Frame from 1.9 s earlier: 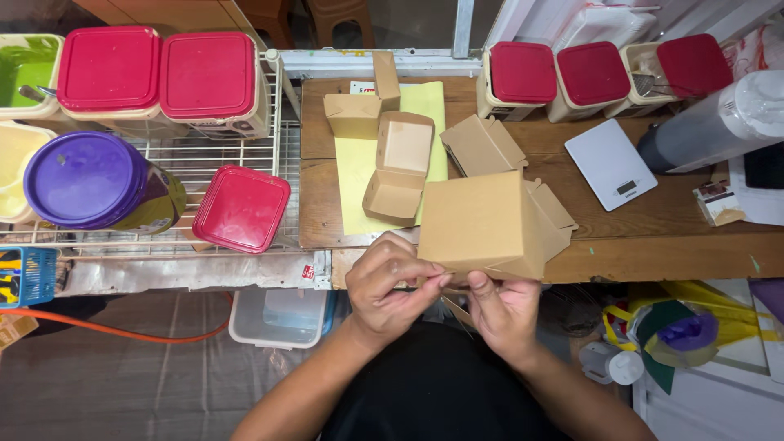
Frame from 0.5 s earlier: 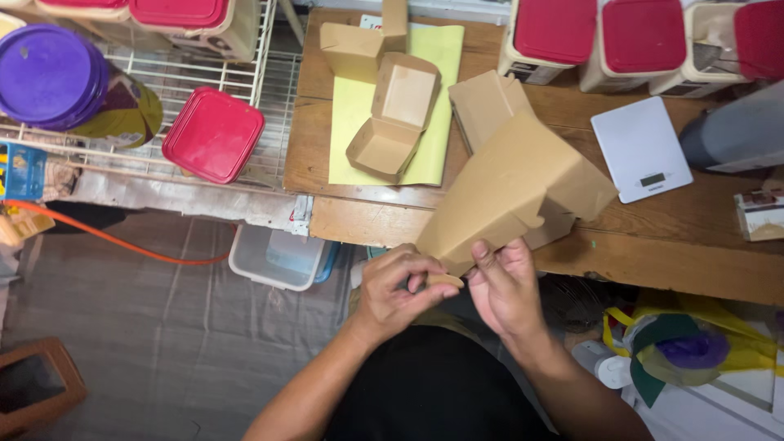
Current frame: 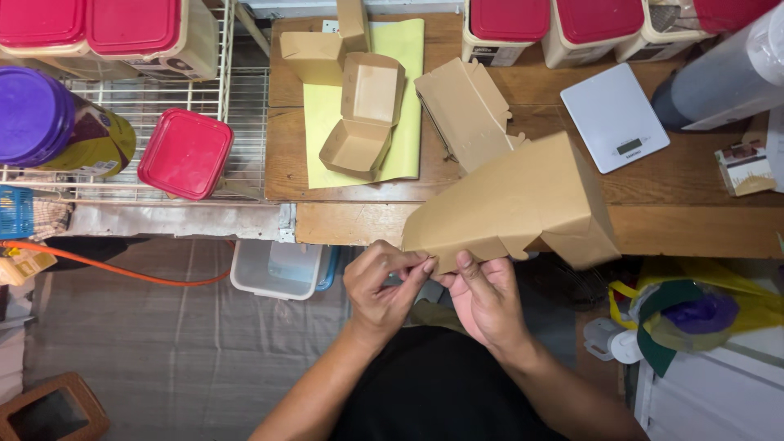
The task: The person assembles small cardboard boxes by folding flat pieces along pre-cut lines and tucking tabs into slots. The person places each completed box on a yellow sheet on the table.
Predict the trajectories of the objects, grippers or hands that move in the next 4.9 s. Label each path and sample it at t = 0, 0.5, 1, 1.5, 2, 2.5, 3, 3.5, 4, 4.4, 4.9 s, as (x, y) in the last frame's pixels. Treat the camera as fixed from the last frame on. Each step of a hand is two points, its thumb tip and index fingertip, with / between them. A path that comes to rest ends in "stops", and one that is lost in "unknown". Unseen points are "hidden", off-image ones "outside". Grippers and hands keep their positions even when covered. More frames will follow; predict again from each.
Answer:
brown cardboard clamshell box: (514, 208) (469, 212) (437, 233) (447, 228) (456, 268) (446, 302) (378, 297) (319, 287) (324, 270) (292, 266) (281, 256)
left hand: (434, 262)/(421, 254) (407, 300)/(423, 246) (405, 362)/(424, 268) (421, 356)/(432, 268) (452, 300)/(437, 271) (417, 336)/(427, 316) (333, 333)/(336, 318) (264, 317)/(269, 300) (306, 323)/(264, 225) (206, 279)/(292, 212) (234, 271)/(250, 215)
right hand: (464, 255)/(449, 240) (464, 270)/(441, 243) (455, 285)/(435, 253) (454, 280)/(443, 243) (467, 313)/(457, 303) (449, 321)/(439, 322) (389, 317)/(385, 323) (333, 305)/(327, 306) (345, 274)/(340, 253) (319, 267)/(335, 248) (266, 320)/(261, 271)

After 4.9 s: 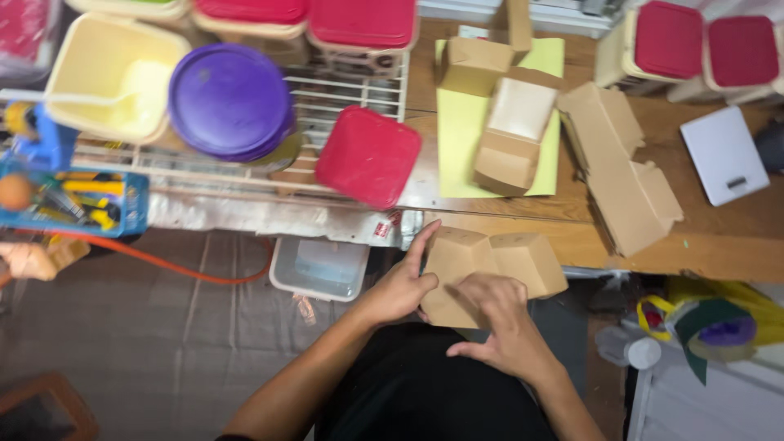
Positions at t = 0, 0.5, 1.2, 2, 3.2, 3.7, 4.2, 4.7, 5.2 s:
brown cardboard clamshell box: (488, 272) (443, 293) (446, 269) (435, 275) (637, 349) (636, 348) (592, 378) (495, 426) outside
small brown folded cardboard holder: hidden (261, 165) (234, 185) (311, 210) hidden hidden (258, 177) stops
left hand: (432, 284)/(434, 224) (433, 316)/(437, 258) (289, 179)/(235, 172) (314, 220)/(318, 210) (622, 349)/(629, 326) (627, 366)/(617, 340) (590, 412)/(556, 396) outside outside
right hand: (459, 337)/(469, 287) (454, 295)/(447, 297) (476, 255)/(466, 254) (467, 274)/(460, 267) (589, 339)/(576, 338) (605, 354)/(593, 355) (566, 391)/(554, 391) outside outside/(388, 426)

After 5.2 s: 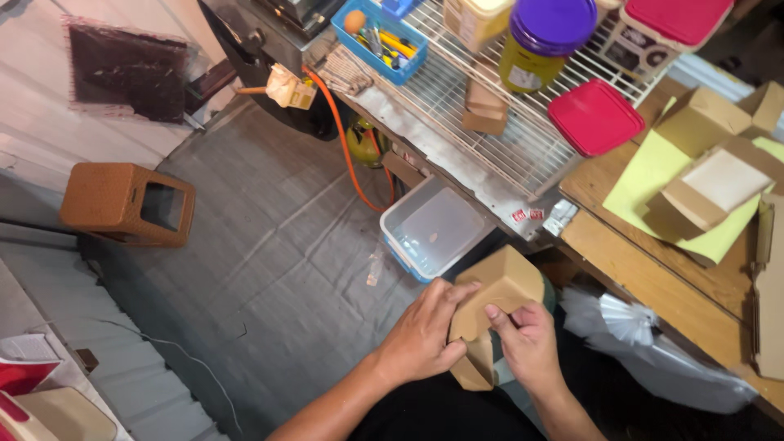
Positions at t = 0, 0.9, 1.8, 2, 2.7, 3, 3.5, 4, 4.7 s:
brown cardboard clamshell box: (492, 306) (482, 274) (657, 356) (741, 401) outside outside outside (783, 231) (676, 192)
left hand: (458, 341)/(472, 286) (413, 255)/(388, 204) (600, 379)/(607, 365) (680, 394)/(682, 382) outside outside outside (718, 235)/(684, 237) (637, 194)/(630, 186)
right hand: (490, 309)/(487, 294) (507, 286)/(512, 271) (636, 387)/(659, 362) (693, 426)/(701, 402) outside outside outside outside (752, 347)/outside

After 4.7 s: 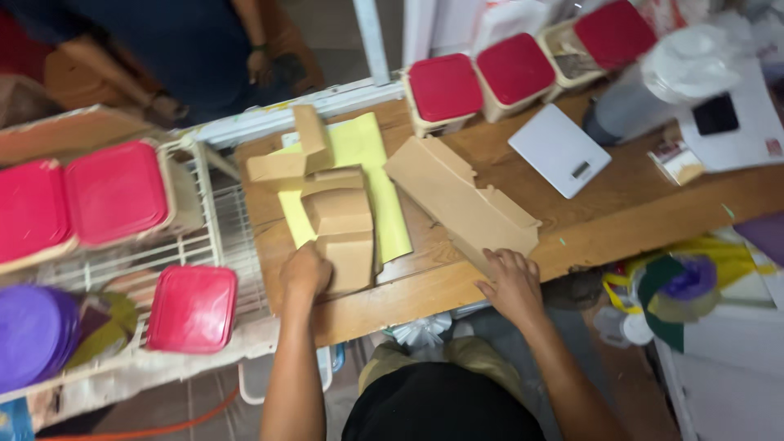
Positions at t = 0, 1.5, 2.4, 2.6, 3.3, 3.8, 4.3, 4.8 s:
brown cardboard clamshell box: (339, 233) (570, 147) (570, 147) (570, 147) (570, 147) (570, 147) hidden hidden
brown cardboard clamshell box: (292, 153) (300, 154) (489, 300) (507, 313) (609, 136) (574, 131) (564, 157) (626, 244)
left hand: (321, 260)/(316, 251) (313, 181)/(295, 173) (456, 316)/(474, 313) (466, 306)/(480, 303) (589, 202)/(588, 160) (584, 191)/(580, 177) (563, 172)/(554, 143) (630, 266)/(619, 216)
right hand: (479, 283)/(487, 253) (591, 230)/(610, 221) (491, 316)/(489, 308) (501, 314)/(501, 303) (609, 157)/(603, 162) (621, 172)/(630, 152) (610, 178)/(591, 172) (618, 289)/(605, 263)

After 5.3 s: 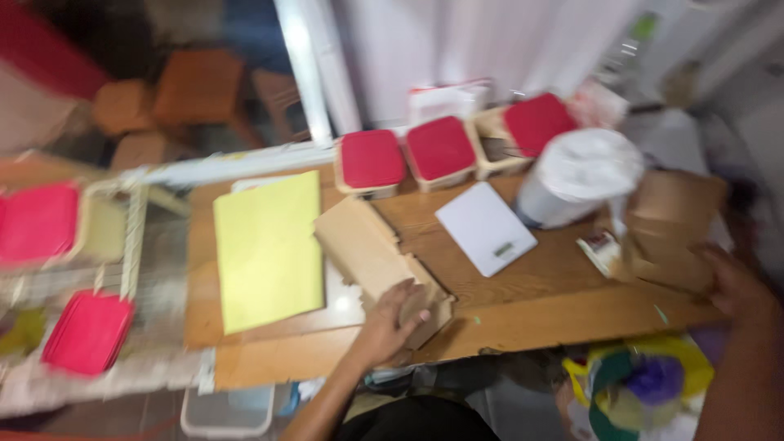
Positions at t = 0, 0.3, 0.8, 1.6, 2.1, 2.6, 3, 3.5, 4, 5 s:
brown cardboard clamshell box: (669, 230) (639, 232) stops
stack of flat cardboard blanks: (380, 267) (380, 267) (393, 273) (311, 274) (290, 259) (279, 247) stops
brown cardboard box blank: hidden hidden hidden hidden (292, 245) (263, 242) (217, 295) (168, 321) (147, 295) outside
left hand: (424, 315)/(419, 286) (313, 314)/(297, 299) (360, 294)/(354, 295) (258, 320)/(279, 299) (257, 308)/(253, 283) (218, 368)/(222, 349) (118, 379)/(107, 375) (85, 415)/(78, 407) (68, 437)/(93, 398) outside
right hand: (691, 239)/(685, 225) (602, 224)/(635, 204) (381, 337)/(389, 311) (297, 328)/(293, 324) (319, 294)/(312, 283) (256, 319)/(263, 289) (200, 353)/(194, 339) (169, 369)/(163, 359) (172, 384)/(182, 348) outside

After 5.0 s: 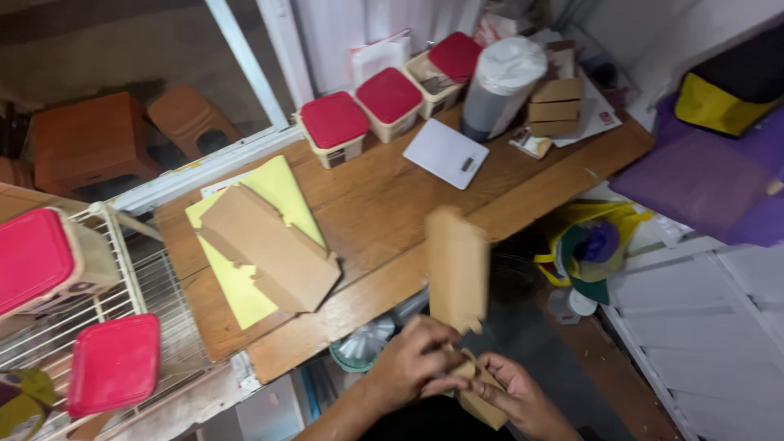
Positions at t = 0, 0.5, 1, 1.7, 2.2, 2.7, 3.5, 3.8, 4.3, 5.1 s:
brown cardboard box blank: (461, 306) (548, 348) (536, 340) (539, 362) (552, 397) (547, 415) outside outside outside outside
left hand: (465, 384)/(460, 355) (557, 437)/(566, 422) (551, 434)/(551, 406) (569, 415)/(515, 328) (563, 398)/(551, 352) (547, 416)/(548, 386) outside outside outside outside
right hand: (474, 384)/(467, 379) (540, 400)/(530, 404) (528, 389)/(515, 383) (557, 345)/(525, 336) (548, 410)/(535, 404) (538, 400)/(530, 411) outside outside outside outside

